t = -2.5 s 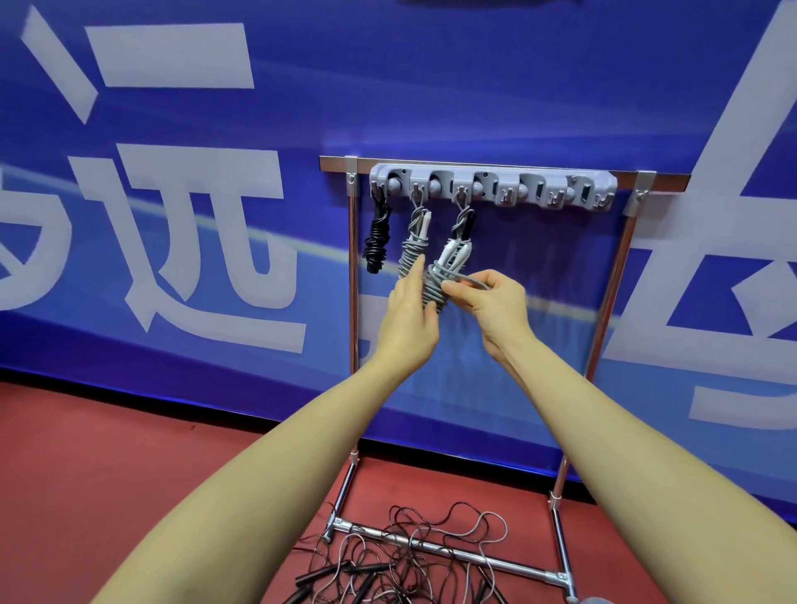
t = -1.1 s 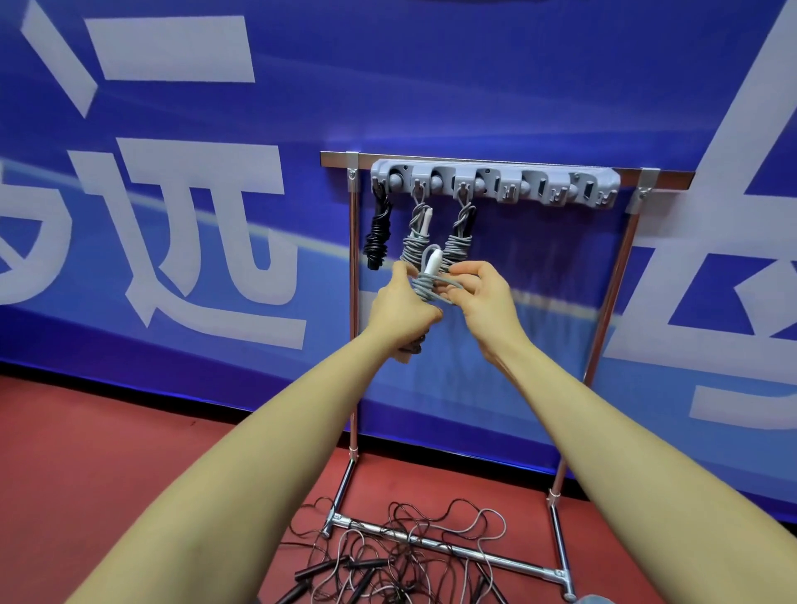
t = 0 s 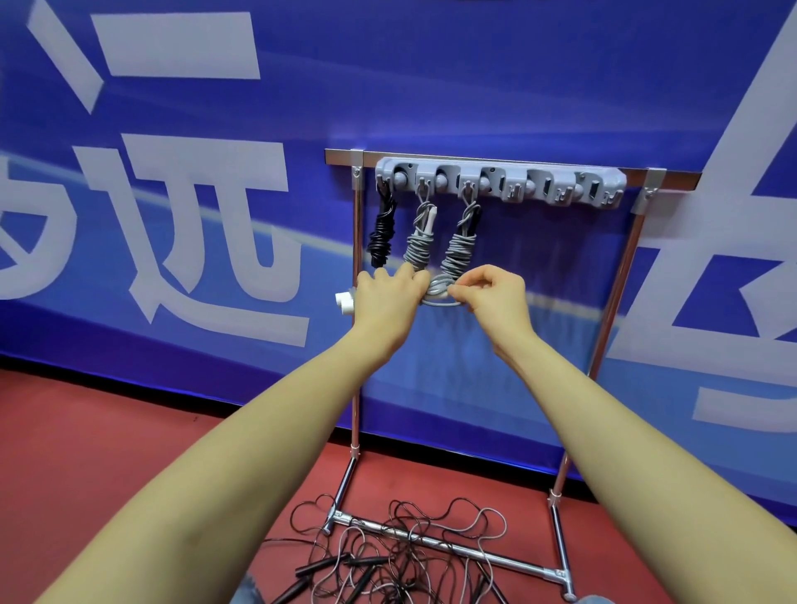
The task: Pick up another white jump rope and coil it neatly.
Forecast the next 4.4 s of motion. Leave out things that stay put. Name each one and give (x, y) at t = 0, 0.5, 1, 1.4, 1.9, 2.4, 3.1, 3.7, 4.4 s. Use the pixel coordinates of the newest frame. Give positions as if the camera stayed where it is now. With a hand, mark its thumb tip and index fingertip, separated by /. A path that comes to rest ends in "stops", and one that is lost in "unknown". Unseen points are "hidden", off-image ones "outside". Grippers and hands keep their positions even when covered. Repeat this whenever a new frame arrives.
gray jump rope with white handles: (401, 299) (405, 303) (413, 315) (416, 312) (420, 310) (424, 305) (411, 315) (435, 308) (471, 318)
left hand: (383, 310)/(412, 275) (397, 300)/(415, 280) (421, 319)/(424, 303) (438, 302)/(428, 306) (439, 292)/(426, 299) (447, 287)/(429, 303) (454, 310)/(415, 304) (445, 319)/(433, 294) (487, 256)/(490, 260)
right hand: (449, 290)/(457, 288) (452, 294)/(447, 291) (457, 300)/(454, 295) (457, 300)/(455, 292) (458, 293)/(453, 284) (458, 282)/(454, 280) (462, 289)/(453, 284) (475, 253)/(473, 267) (496, 241)/(496, 247)

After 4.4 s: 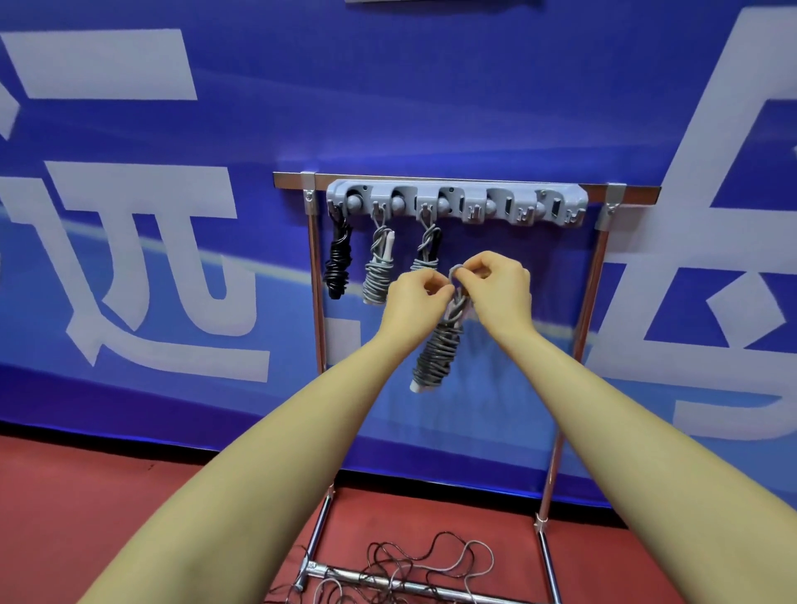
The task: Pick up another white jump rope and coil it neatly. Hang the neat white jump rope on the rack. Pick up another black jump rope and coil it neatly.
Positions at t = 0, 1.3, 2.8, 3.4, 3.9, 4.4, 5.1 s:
gray jump rope with white handles: (440, 346) (468, 277) stops
black jump rope: (399, 599) (399, 599) (371, 544) (370, 456) (373, 396) (395, 350) (403, 335)
left hand: (447, 287)/(451, 292) (416, 308)/(424, 307) (367, 541)/(366, 545) (360, 434)/(363, 439) (396, 399)/(391, 382) (411, 315)/(407, 333) (420, 328)/(419, 315)
right hand: (455, 270)/(456, 277) (459, 305)/(453, 295) (375, 526)/(372, 525) (378, 458)/(382, 465) (387, 326)/(390, 344) (444, 246)/(432, 263) (429, 210)/(416, 232)

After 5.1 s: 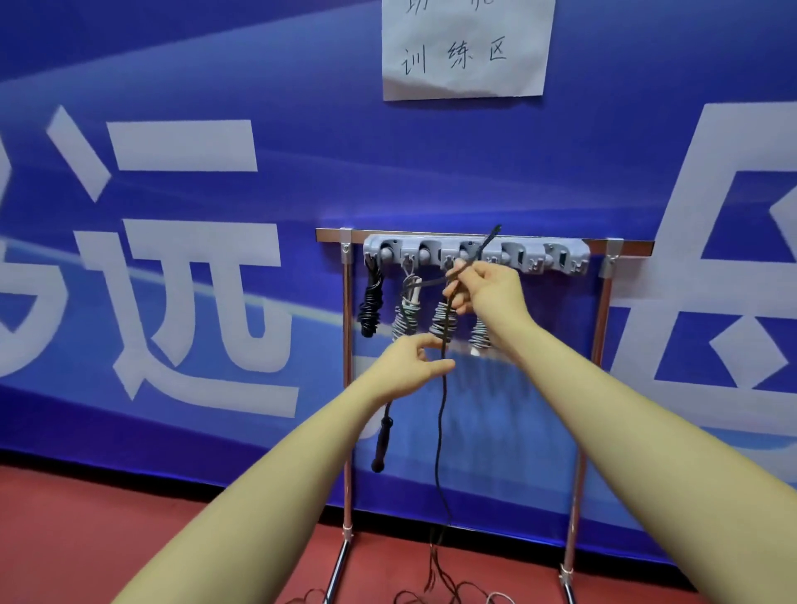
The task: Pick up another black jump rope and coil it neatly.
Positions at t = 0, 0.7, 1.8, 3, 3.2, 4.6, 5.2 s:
black jump rope: (442, 361) (435, 358) (454, 380) (453, 383) (452, 383) (405, 395) (428, 400)
left hand: (451, 359)/(449, 349) (430, 281)/(418, 312) (446, 368)/(450, 371) (451, 347)/(443, 365) (446, 314)/(446, 332) (412, 291)/(423, 303) (436, 371)/(429, 381)
right hand: (459, 263)/(449, 280) (435, 324)/(437, 333) (471, 298)/(468, 303) (482, 262)/(474, 263) (455, 329)/(452, 331) (404, 376)/(404, 378) (443, 309)/(444, 317)

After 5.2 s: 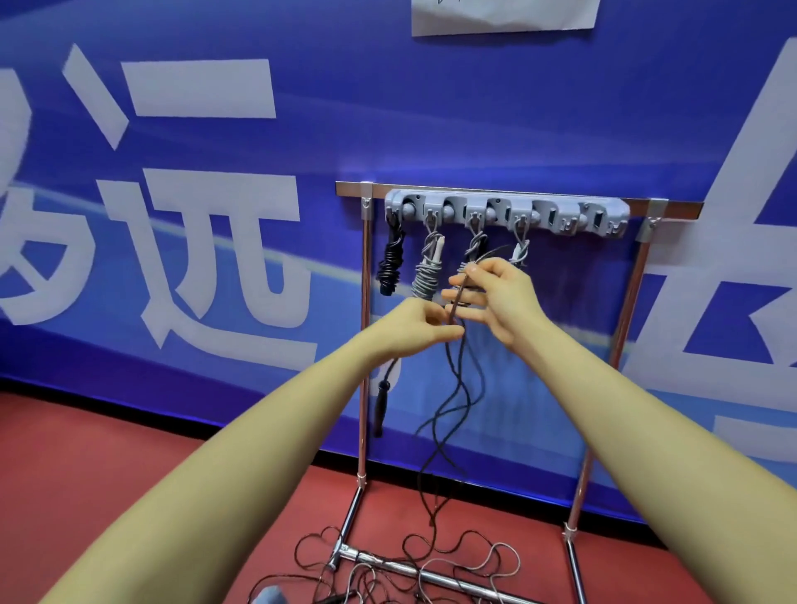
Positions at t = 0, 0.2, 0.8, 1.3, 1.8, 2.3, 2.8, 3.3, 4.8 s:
black jump rope: (451, 355) (461, 354) (435, 346) (449, 348) (445, 355) (445, 351) (444, 351) (469, 357) (437, 364)
left hand: (457, 329)/(449, 339) (461, 319)/(453, 330) (429, 282)/(443, 284) (436, 295)/(439, 315) (431, 290)/(443, 298) (447, 305)/(447, 317) (448, 239)/(452, 252) (475, 331)/(472, 335) (447, 265)/(449, 275)
right hand: (467, 266)/(469, 275) (489, 266)/(484, 273) (457, 297)/(447, 302) (472, 274)/(467, 282) (467, 303)/(457, 312) (495, 251)/(472, 266) (453, 305)/(449, 310) (510, 246)/(509, 249) (432, 350)/(427, 359)

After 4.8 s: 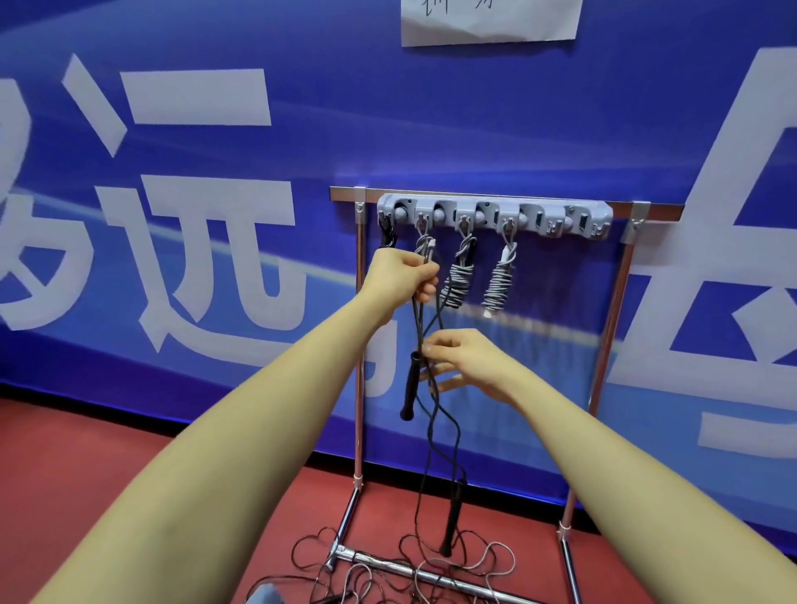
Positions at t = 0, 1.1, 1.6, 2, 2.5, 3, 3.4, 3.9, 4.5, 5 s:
black jump rope: (426, 361) (430, 367) (422, 369) (433, 335) (444, 325) (435, 325) (437, 326) (422, 331) (430, 319) (431, 317)
left hand: (435, 267)/(436, 276) (435, 263)/(443, 270) (402, 251)/(404, 276) (435, 361)/(431, 339) (424, 330)/(421, 329) (419, 327)/(413, 322) (421, 330)/(418, 325) (425, 315)/(427, 331) (433, 274)/(426, 287) (416, 280)/(410, 297)
right hand: (421, 348)/(416, 356) (422, 343)/(413, 334) (423, 311)/(417, 312) (456, 291)/(459, 290) (467, 308)/(471, 309) (454, 323)/(444, 312) (453, 323)/(438, 317) (443, 319)/(446, 352) (452, 298)/(449, 337) (460, 288)/(448, 326)

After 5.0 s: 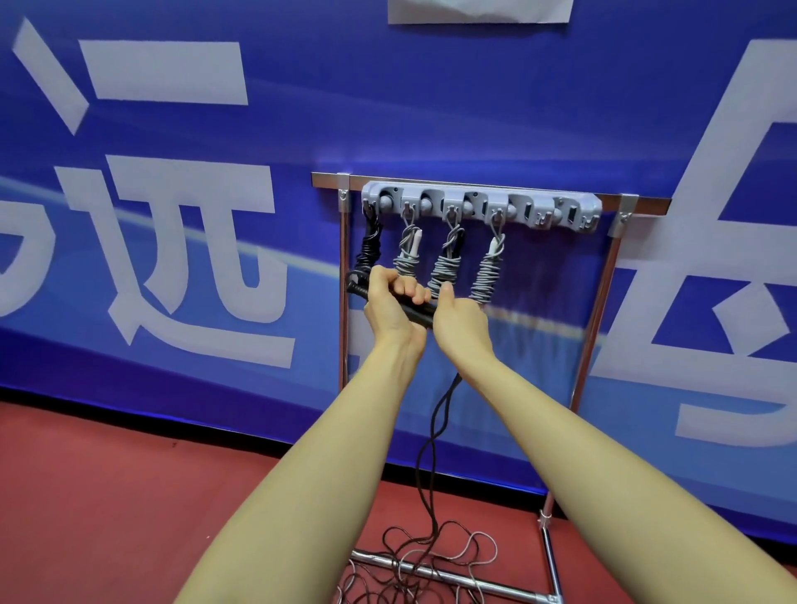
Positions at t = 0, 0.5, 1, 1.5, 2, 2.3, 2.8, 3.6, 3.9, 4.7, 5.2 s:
black jump rope: (417, 311) (433, 323) (437, 335) (426, 341) (426, 312) (433, 319) (438, 347) (451, 308) (439, 331) (456, 303) (440, 315)
left hand: (402, 273)/(396, 291) (424, 314)/(413, 274) (408, 327)/(407, 323) (382, 332)/(390, 328) (399, 316)/(394, 311) (390, 326)/(399, 312) (397, 335)/(405, 335) (405, 315)/(418, 301) (396, 329)/(408, 325) (418, 317)/(422, 305) (398, 320)/(408, 308)
right hand: (447, 281)/(434, 321) (473, 299)/(464, 307) (456, 312)/(446, 323) (466, 327)/(454, 329) (457, 338)/(452, 344) (454, 357)/(451, 357) (461, 299)/(474, 302) (457, 341)/(464, 361) (471, 334)/(462, 339) (464, 323)/(451, 330) (450, 351)/(459, 364)

